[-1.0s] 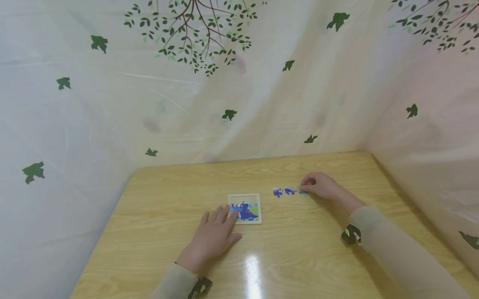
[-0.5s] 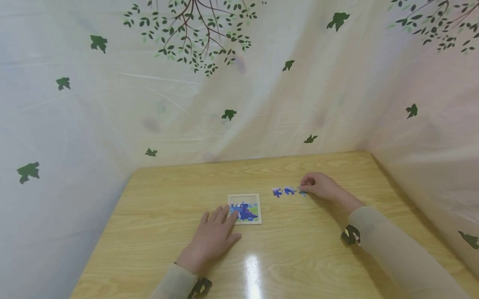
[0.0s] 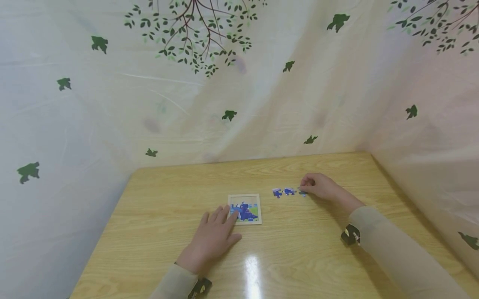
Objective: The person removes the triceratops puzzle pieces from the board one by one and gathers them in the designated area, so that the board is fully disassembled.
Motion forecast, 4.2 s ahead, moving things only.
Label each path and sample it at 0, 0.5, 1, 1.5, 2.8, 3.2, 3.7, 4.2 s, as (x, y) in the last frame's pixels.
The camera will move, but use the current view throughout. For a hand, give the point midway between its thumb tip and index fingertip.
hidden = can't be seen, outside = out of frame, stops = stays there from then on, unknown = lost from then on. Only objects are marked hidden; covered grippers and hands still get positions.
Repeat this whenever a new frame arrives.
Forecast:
right hand: (301, 187) (301, 178) (284, 177) (254, 190) (239, 202) stops

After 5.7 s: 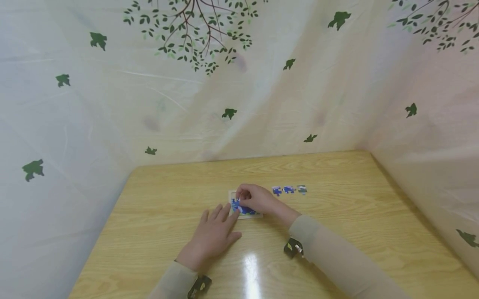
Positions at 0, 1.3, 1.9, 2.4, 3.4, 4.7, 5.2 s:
light blue puzzle piece with triceratops snout: (236, 203) (261, 194) (275, 199) (281, 200) (280, 202) (281, 203) hidden
right hand: (239, 200) (263, 192) (278, 196) (283, 197) (283, 200) (281, 197) (268, 194)

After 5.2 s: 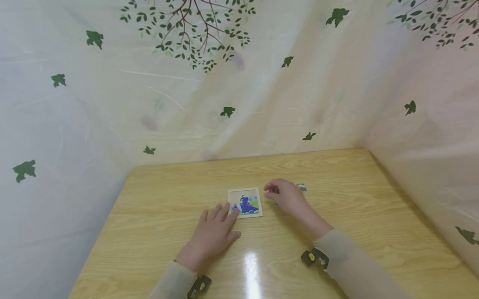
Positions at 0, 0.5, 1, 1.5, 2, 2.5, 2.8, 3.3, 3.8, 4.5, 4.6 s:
right hand: (266, 193) (251, 194) (247, 195) (246, 199) stops

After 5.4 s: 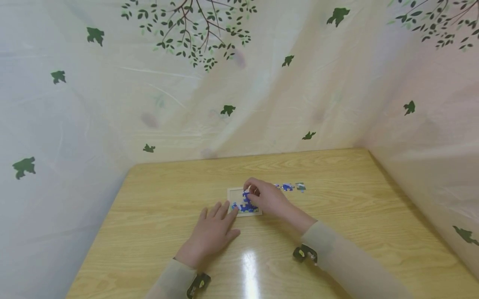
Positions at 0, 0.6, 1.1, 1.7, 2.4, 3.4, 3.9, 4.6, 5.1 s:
dark blue puzzle piece with triceratops body: (247, 198) (265, 193) (283, 191) (292, 197) stops
right hand: (246, 193) (265, 188) (284, 185) (292, 192) (294, 196) (294, 197) (294, 198) (290, 193) (276, 190)

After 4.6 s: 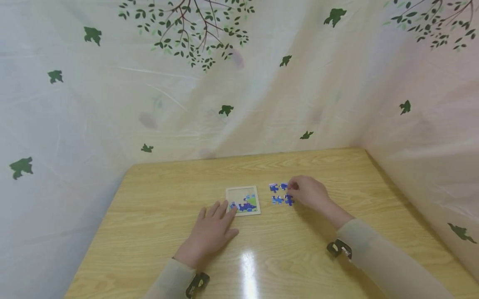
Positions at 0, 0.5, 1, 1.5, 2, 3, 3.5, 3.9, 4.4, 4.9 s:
right hand: (288, 192) (274, 190) (261, 194) (254, 197) stops

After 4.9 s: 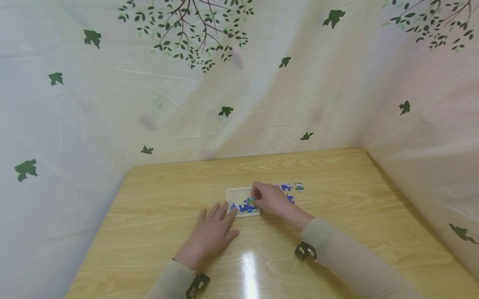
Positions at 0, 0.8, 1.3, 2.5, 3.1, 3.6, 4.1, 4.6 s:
green and light blue puzzle piece: (251, 201) (256, 193) (272, 190) (300, 194) (301, 198) stops
right hand: (254, 202) (259, 192) (276, 189) (305, 193) (305, 197) stops

